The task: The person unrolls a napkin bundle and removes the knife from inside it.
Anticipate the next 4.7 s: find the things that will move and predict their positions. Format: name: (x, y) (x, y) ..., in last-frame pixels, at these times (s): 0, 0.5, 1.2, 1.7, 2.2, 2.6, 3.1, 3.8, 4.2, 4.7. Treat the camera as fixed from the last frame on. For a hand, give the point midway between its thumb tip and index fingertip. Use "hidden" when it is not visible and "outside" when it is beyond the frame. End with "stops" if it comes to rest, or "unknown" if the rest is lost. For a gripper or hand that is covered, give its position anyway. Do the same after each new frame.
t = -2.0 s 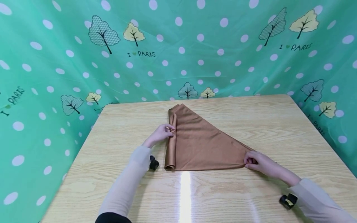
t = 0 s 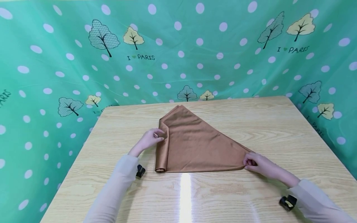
left hand: (161, 136) (166, 141) (167, 144) (165, 144) (161, 143) (158, 143) (151, 143) (146, 144) stops

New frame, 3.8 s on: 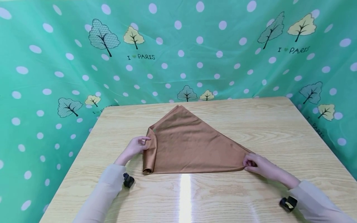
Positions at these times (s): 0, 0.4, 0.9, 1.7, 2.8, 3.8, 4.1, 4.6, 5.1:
knife with black handle: hidden hidden hidden hidden hidden (149, 127) (144, 131) (139, 132) (138, 134)
left hand: (146, 144) (145, 145) (146, 143) (152, 149) (152, 153) (145, 153) (140, 152) (134, 151) (133, 151)

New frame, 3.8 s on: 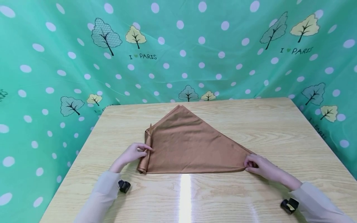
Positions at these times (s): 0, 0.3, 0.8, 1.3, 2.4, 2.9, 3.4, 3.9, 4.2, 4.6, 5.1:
knife with black handle: (150, 127) (145, 130) (140, 132) (139, 133) (140, 135) (140, 135) (140, 135) (139, 136) (139, 136) (138, 136) (136, 136)
left hand: (146, 153) (141, 151) (135, 150) (134, 151) (133, 150) (138, 155) (138, 159) (137, 159) (136, 157) (134, 156) (132, 156)

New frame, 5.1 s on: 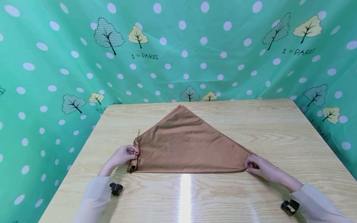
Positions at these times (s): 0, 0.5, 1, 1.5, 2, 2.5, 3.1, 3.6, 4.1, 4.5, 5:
knife with black handle: (138, 136) (132, 140) (126, 147) stops
left hand: (134, 156) (126, 154) (123, 154) (121, 155) (119, 155) (123, 160) (124, 168) (123, 168) (121, 166) (115, 163) (106, 161)

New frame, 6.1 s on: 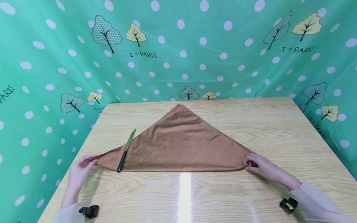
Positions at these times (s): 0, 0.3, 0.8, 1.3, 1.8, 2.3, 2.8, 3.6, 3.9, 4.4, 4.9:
knife with black handle: (126, 150) (126, 150) (126, 150) (126, 150) (126, 150) (126, 150) (126, 150) (127, 147) (128, 146) (127, 145) (133, 138)
left hand: (92, 159) (91, 161) (90, 162) (84, 156) (101, 153) (114, 152) (119, 156) (121, 158) (121, 158) (121, 156) (128, 150)

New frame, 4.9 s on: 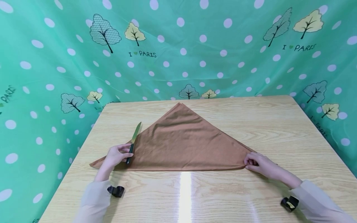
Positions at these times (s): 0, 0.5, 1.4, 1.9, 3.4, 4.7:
knife with black handle: (133, 142) (147, 131) (176, 123) (194, 120) (233, 120) hidden
left hand: (129, 150) (144, 139) (174, 130) (193, 126) (235, 124) unknown

